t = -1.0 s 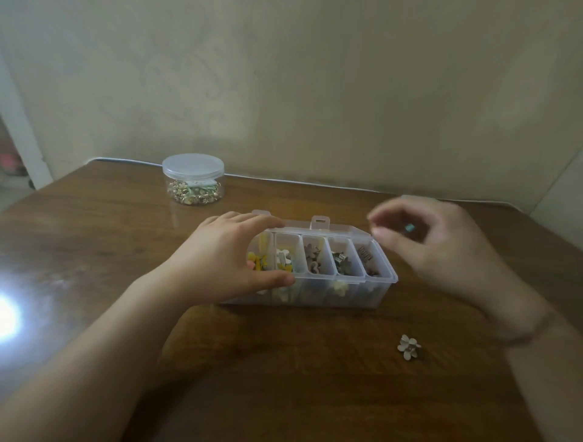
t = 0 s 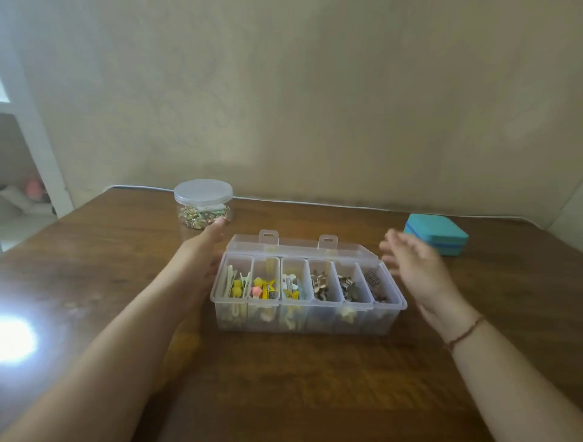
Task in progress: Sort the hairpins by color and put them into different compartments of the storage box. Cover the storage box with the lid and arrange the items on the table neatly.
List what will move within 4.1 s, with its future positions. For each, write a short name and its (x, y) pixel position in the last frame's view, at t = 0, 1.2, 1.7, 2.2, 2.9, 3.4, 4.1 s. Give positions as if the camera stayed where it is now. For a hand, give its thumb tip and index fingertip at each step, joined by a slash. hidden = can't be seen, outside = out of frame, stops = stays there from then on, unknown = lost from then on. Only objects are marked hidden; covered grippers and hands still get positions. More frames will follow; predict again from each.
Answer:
clear storage box with yellow handle: (308, 292) (315, 262) (313, 219) (310, 194) stops
round clear jar with lid: (204, 203) (204, 203) (204, 203) (204, 203) (205, 201) (284, 164) (288, 164)
left hand: (223, 220)/(236, 238) (283, 283)/(278, 252) (286, 247)/(286, 214) (288, 200)/(288, 188) (203, 206)/(187, 188) (282, 170)/(265, 151) (301, 230)/(288, 219)
right hand: (387, 229)/(378, 236) (351, 274)/(353, 252) (345, 218)/(355, 200) (341, 195)/(348, 180) (203, 212)/(223, 180) (290, 173)/(303, 151) (415, 232)/(436, 217)

